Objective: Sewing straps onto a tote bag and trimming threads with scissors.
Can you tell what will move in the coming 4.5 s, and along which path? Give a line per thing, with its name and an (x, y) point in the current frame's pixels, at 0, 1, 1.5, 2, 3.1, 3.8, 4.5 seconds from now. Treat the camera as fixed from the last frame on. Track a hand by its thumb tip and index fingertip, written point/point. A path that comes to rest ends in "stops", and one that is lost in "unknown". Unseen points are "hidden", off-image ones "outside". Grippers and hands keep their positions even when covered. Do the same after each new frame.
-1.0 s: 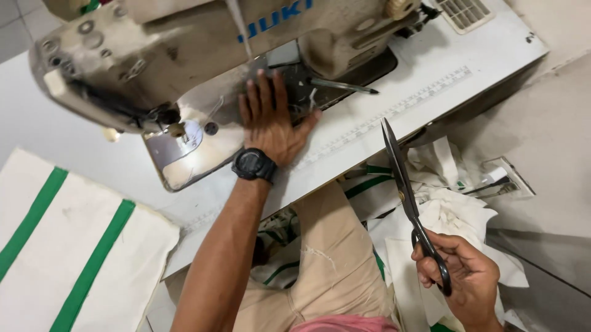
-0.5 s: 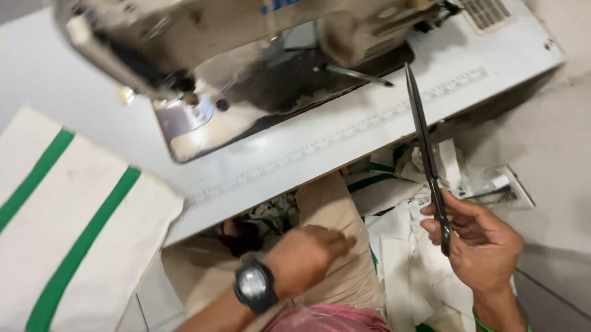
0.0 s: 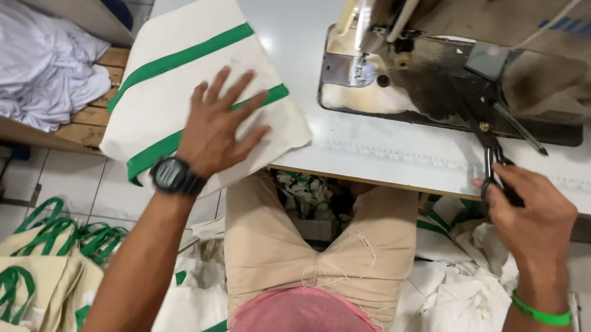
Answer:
large black scissors: (487, 138) (476, 116) (463, 114) (463, 114) (463, 114) (463, 114) (472, 113)
white tote bag with green straps: (203, 97) (210, 78) (215, 83) stops
left hand: (271, 129)/(272, 94) (234, 77)/(211, 41) (212, 72)/(214, 59) (205, 37)/(212, 28) (241, 147)/(242, 145) (249, 167)/(241, 169) (298, 184)/(291, 178)
right hand: (494, 185)/(499, 166) (490, 151)/(497, 135) (306, 159)/(304, 138) (243, 140)/(252, 124) (252, 136)/(254, 130) (255, 137)/(254, 134) (406, 100)/(412, 89)

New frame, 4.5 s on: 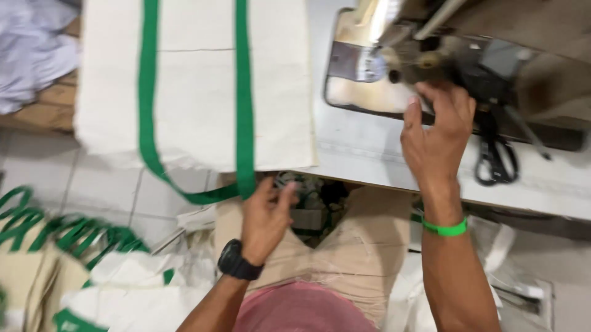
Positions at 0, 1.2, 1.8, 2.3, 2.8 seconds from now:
large black scissors: (483, 122) (372, 179) (413, 151) (371, 194) (228, 182)
left hand: (293, 189)/(284, 180) (298, 203)/(304, 205) (156, 184)/(134, 184) (162, 190)/(162, 192) (167, 194)/(171, 196)
right hand: (410, 101)/(417, 91) (302, 184)/(308, 171) (377, 142)/(379, 127) (314, 188)/(322, 169) (205, 178)/(193, 175)

